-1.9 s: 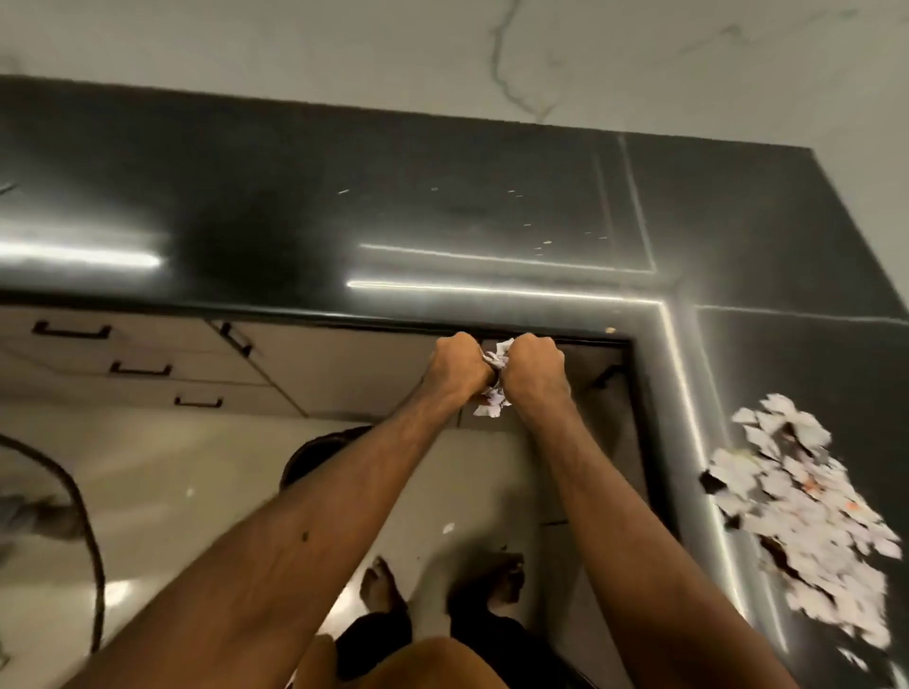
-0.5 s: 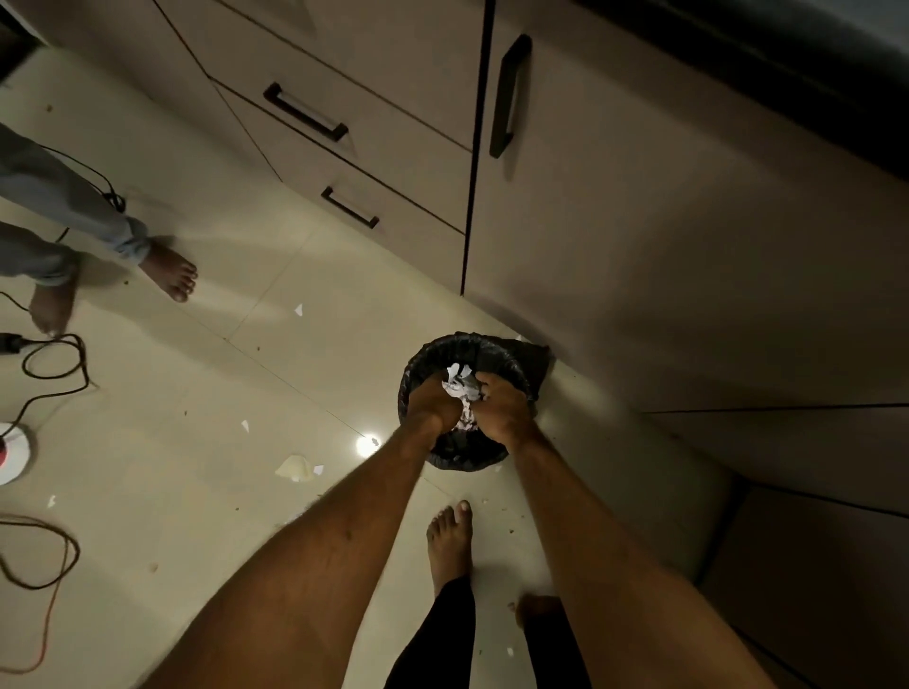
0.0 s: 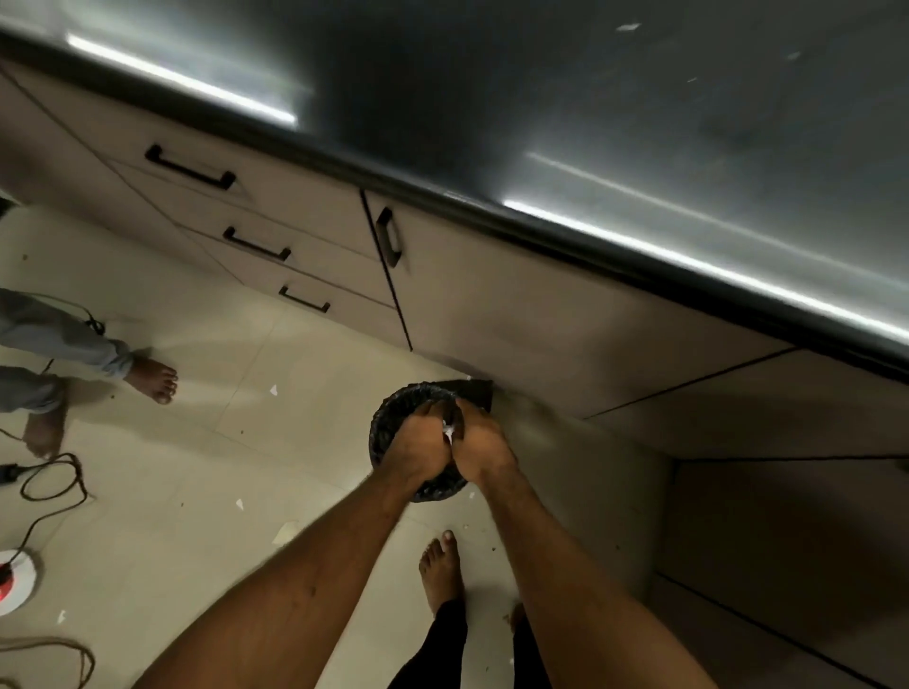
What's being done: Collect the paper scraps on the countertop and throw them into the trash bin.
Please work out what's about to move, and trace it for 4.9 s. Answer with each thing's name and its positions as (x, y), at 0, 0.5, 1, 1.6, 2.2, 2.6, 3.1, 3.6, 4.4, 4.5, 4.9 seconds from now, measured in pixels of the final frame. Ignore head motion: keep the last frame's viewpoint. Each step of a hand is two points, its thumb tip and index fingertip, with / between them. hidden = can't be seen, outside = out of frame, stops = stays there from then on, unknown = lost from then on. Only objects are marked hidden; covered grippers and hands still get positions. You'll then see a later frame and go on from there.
left hand: (456, 427)/(452, 406) (736, 419)/(762, 340) outside outside outside outside outside outside outside outside outside
right hand: (459, 425)/(463, 397) (746, 425)/(798, 377) outside outside outside outside outside outside outside outside outside

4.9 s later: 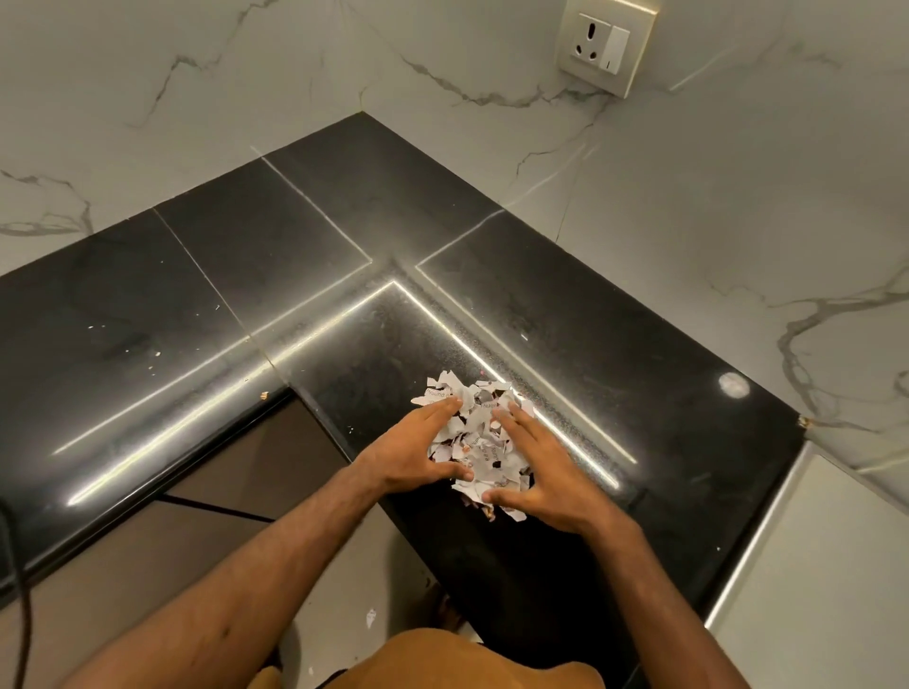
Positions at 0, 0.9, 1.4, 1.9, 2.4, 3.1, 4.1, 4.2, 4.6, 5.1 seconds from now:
handful of white paper scraps: hidden (481, 428) (484, 425) (492, 399) (285, 451) outside outside outside hidden hidden
left hand: (475, 475)/(459, 394) (480, 477)/(472, 385) (466, 433)/(471, 421) (470, 394)/(475, 389) (266, 463)/(279, 451) outside outside outside outside (181, 560)/(183, 512)
right hand: (481, 496)/(497, 405) (491, 459)/(486, 391) (492, 439)/(479, 417) (513, 409)/(500, 414) (299, 464)/(298, 466) outside outside outside outside (198, 558)/(197, 511)

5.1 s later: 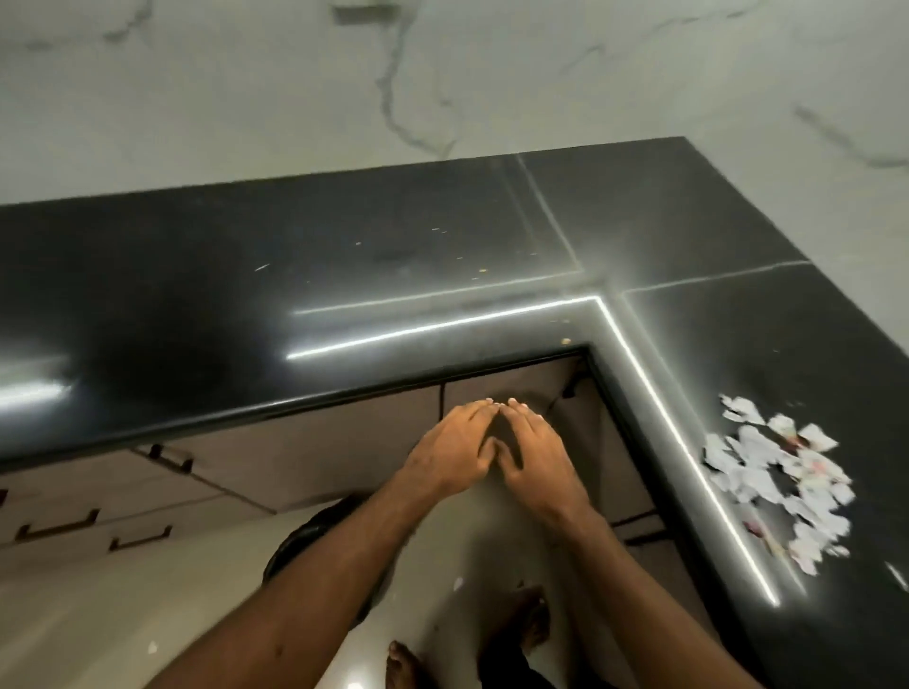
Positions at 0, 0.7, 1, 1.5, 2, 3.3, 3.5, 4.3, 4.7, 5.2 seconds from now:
pile of torn paper scraps: (781, 476) (781, 476) (781, 476) (801, 454) (776, 421) (776, 469) (769, 474) (751, 464) (750, 471) (759, 456)
left hand: (500, 438)/(504, 401) (666, 429)/(681, 397) (692, 461)/(675, 420) (711, 481)/(688, 426) (711, 479)/(689, 427) (791, 502)/(751, 412) (778, 498)/(739, 422) (753, 490)/(746, 434) (753, 470)/(734, 454) (749, 448)/(736, 440)
right hand: (506, 444)/(510, 407) (672, 464)/(683, 425) (737, 467)/(732, 436) (760, 495)/(853, 473) (771, 432)/(806, 393) (830, 466)/(834, 439) (804, 515)/(817, 470) (756, 481)/(757, 434) (764, 478)/(759, 465) (763, 461)/(760, 452)

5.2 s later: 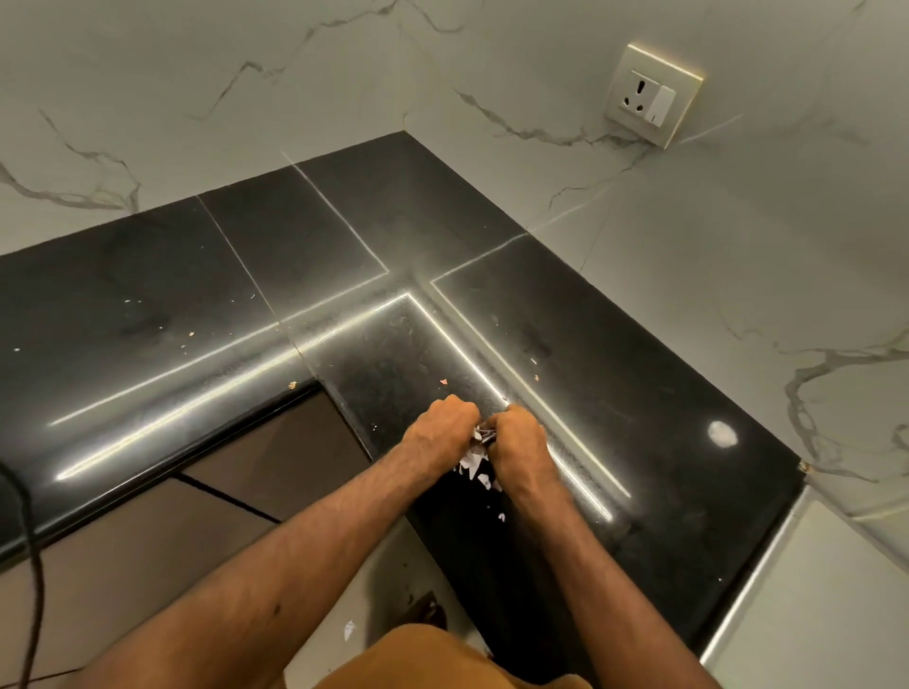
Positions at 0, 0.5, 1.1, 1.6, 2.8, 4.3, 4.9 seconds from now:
pile of torn paper scraps: (481, 438) (291, 485) outside outside hidden hidden hidden
small bunch of paper bits and crumbs: hidden (468, 467) hidden hidden hidden (479, 449) (462, 404)
left hand: (466, 436)/(458, 431) (273, 502)/(270, 490) outside outside (82, 671)/(84, 643) (436, 469)/(430, 388) (435, 470)/(430, 395)
right hand: (480, 444)/(479, 434) (288, 486)/(286, 475) outside outside (52, 677)/(67, 654) (463, 465)/(516, 424) (448, 395)/(479, 359)

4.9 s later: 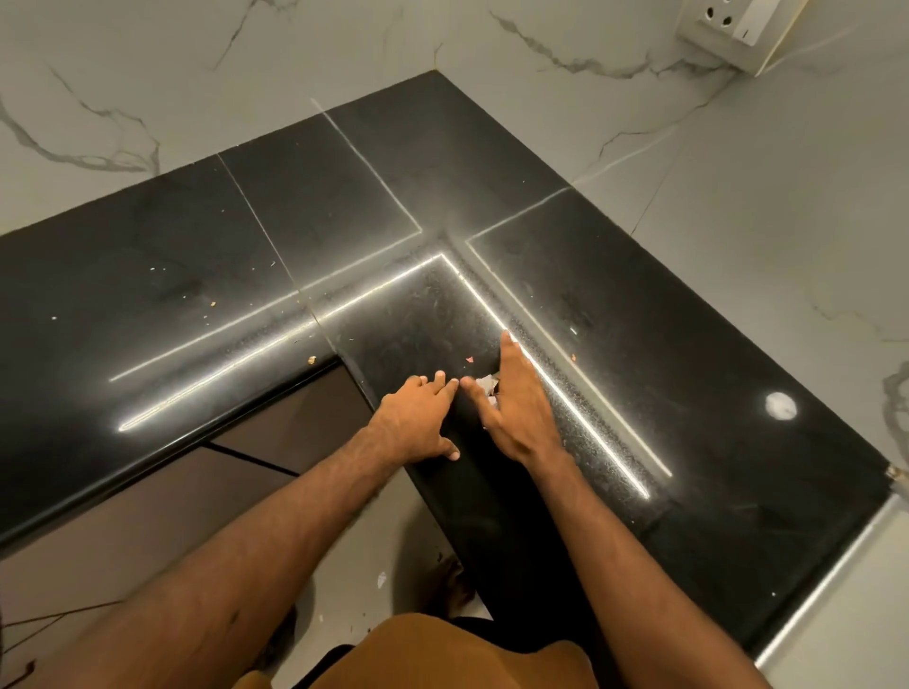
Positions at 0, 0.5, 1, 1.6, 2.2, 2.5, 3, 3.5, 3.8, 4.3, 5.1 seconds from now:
small bunch of paper bits and crumbs: (489, 386) (485, 390) (481, 426) (450, 440) (418, 455) (407, 455) (402, 462) (398, 463) (399, 466) stops
left hand: (457, 456)/(455, 375) (457, 456)/(451, 375) (456, 435)/(444, 381) (353, 440)/(377, 415) (358, 441)/(379, 415) (363, 450)/(381, 421) (362, 453)/(383, 425) (362, 457)/(384, 427) (362, 455)/(383, 427) (362, 459)/(386, 429) (362, 464)/(388, 434)
right hand: (472, 378)/(508, 338) (496, 364)/(513, 336) (499, 417)/(486, 390) (444, 409)/(446, 379) (465, 464)/(486, 416) (410, 475)/(421, 428) (426, 497)/(426, 453) (407, 457)/(411, 418) (389, 483)/(375, 454) (412, 510)/(407, 471) (407, 483)/(389, 461)

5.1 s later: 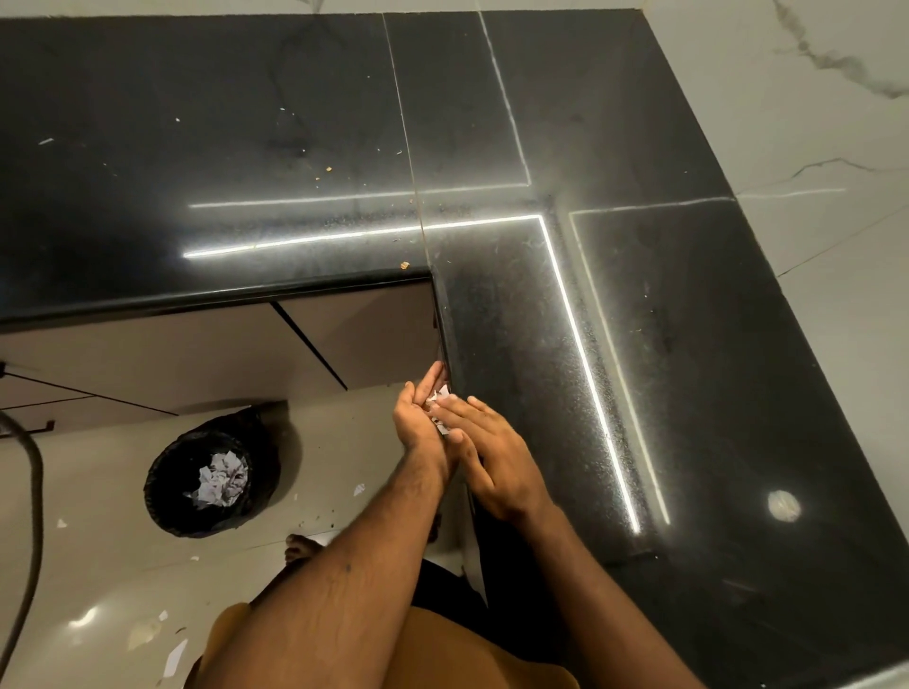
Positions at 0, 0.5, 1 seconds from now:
small bunch of paper bits and crumbs: (440, 408) (440, 414) (292, 417)
left hand: (414, 385)/(447, 368) (416, 396)/(447, 379) (250, 401)/(284, 383)
right hand: (462, 423)/(447, 395) (489, 388)/(455, 375) (263, 391)/(259, 416)

